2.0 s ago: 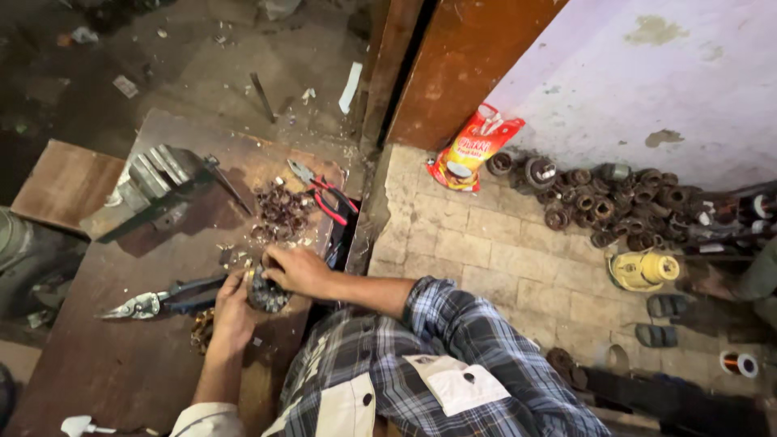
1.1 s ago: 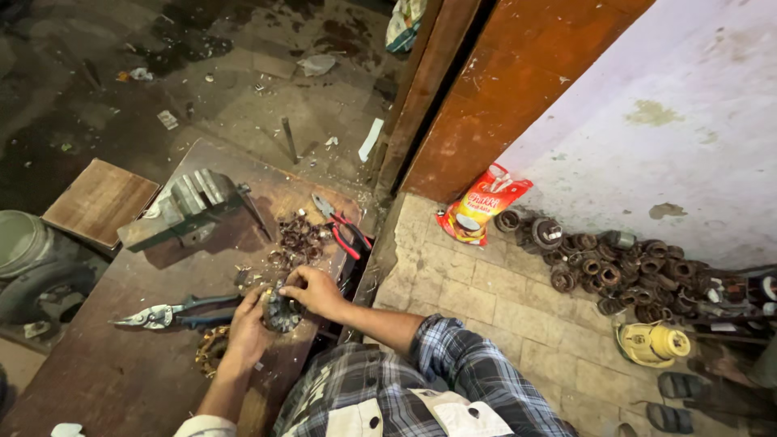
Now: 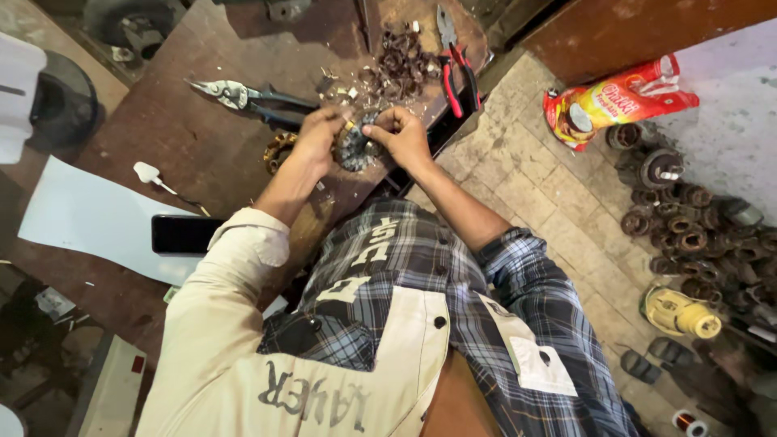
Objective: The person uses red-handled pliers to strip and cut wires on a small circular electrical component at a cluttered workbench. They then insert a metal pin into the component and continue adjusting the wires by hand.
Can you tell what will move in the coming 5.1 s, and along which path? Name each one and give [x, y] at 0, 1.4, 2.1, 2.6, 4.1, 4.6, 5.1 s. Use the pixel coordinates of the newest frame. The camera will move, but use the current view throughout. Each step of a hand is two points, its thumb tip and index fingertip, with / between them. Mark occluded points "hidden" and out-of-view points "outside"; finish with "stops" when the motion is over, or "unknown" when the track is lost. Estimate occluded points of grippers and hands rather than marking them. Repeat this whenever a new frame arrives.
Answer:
round slotted metal stator with shaft: [353, 146] [366, 141] [353, 153] [346, 147] [363, 133] [364, 139] [373, 137]
left hand: [349, 115]/[356, 111] [359, 118]/[361, 115] [342, 135]/[349, 122] [322, 112]/[326, 110] [347, 109]/[366, 108] [361, 116]/[366, 117] [363, 107]/[370, 104]
right hand: [368, 131]/[379, 128] [373, 134]/[381, 123] [353, 136]/[365, 125] [359, 134]/[365, 131] [377, 125]/[380, 119] [376, 127]/[381, 125] [384, 122]/[386, 111]

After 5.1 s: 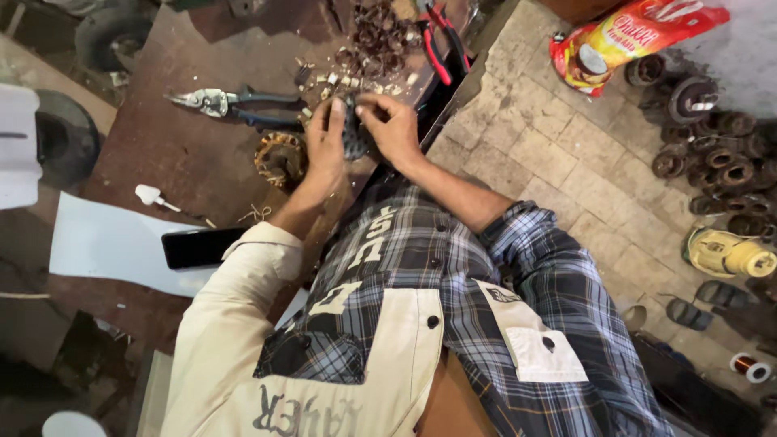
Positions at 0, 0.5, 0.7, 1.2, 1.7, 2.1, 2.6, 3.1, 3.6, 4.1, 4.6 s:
left hand: [335, 99]/[343, 93] [335, 110]/[346, 102] [335, 103]/[341, 103] [333, 110]/[338, 98] [332, 113]/[337, 100] [333, 110]/[341, 96] [332, 114]/[341, 101] [329, 104]/[343, 94] [336, 115]/[342, 107] [313, 99]/[318, 95] [333, 115]/[343, 103]
right hand: [362, 110]/[363, 97] [356, 113]/[363, 108] [355, 114]/[366, 109] [349, 114]/[351, 91] [349, 108]/[352, 100] [363, 115]/[362, 99] [355, 115]/[357, 104] [356, 118]/[354, 103] [354, 113]/[366, 102] [360, 115]/[364, 107] [354, 122]/[356, 112]

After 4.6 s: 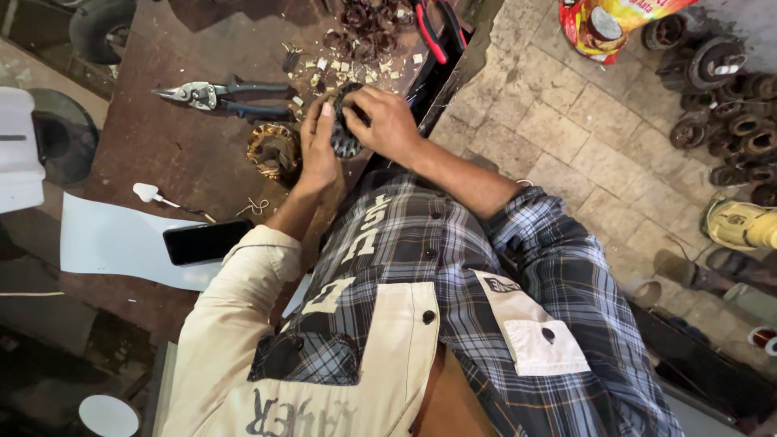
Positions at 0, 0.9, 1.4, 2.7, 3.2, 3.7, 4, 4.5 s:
round slotted metal stator with shaft: [344, 123] [349, 125] [348, 115] [338, 128] [344, 142] [340, 111] [339, 113] [345, 116]
left hand: [326, 108]/[336, 94] [339, 91]/[339, 91] [325, 107]/[335, 107] [331, 115]/[325, 99] [336, 122]/[334, 107] [338, 119]/[325, 88] [340, 108]/[331, 89] [305, 104]/[318, 95]
right hand: [348, 114]/[349, 103] [353, 111]/[355, 97] [347, 113]/[349, 97] [339, 114]/[341, 94] [343, 127]/[348, 106] [345, 114]/[351, 87] [350, 113]/[354, 84] [394, 99]/[379, 105]

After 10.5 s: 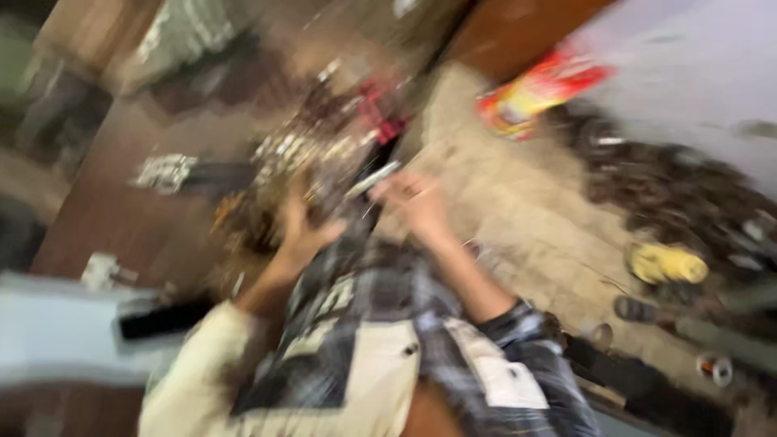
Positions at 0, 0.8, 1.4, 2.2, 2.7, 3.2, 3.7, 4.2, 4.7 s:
round slotted metal stator with shaft: [336, 198] [336, 216] [334, 216] [328, 207] [364, 198] [428, 188] [481, 195] [468, 226] [472, 212]
left hand: [350, 229]/[314, 157] [320, 223]/[309, 184] [312, 215]/[336, 196] [330, 223]/[313, 163] [361, 203]/[360, 160] [416, 162]/[434, 172] [473, 194]/[472, 168] [470, 231]/[460, 193] [471, 216]/[467, 179]
right hand: [383, 192]/[383, 191] [367, 205]/[359, 203] [366, 198]/[365, 205] [364, 192]/[360, 194] [398, 195]/[399, 200] [446, 200]/[447, 200] [508, 207]/[501, 201] [500, 223]/[497, 221] [512, 220]/[503, 220]

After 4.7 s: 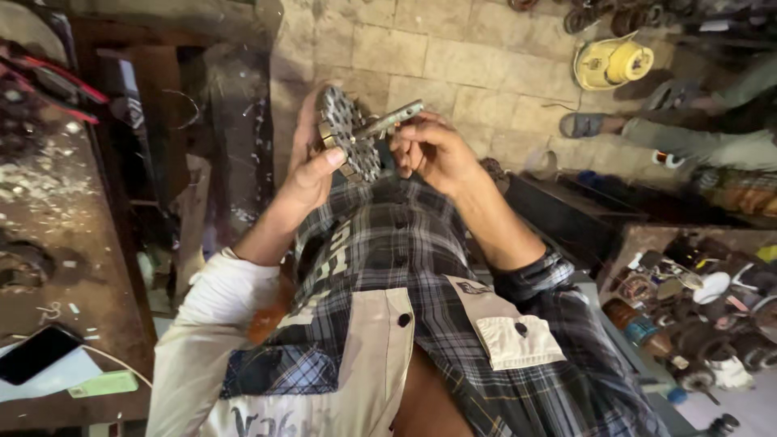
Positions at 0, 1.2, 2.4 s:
round slotted metal stator with shaft: [348, 134] [390, 114] [370, 116]
left hand: [340, 154]/[328, 79] [371, 121]/[376, 55] [344, 124]/[369, 96]
right hand: [412, 124]/[401, 127] [441, 114]/[433, 116] [560, 86]/[559, 93]

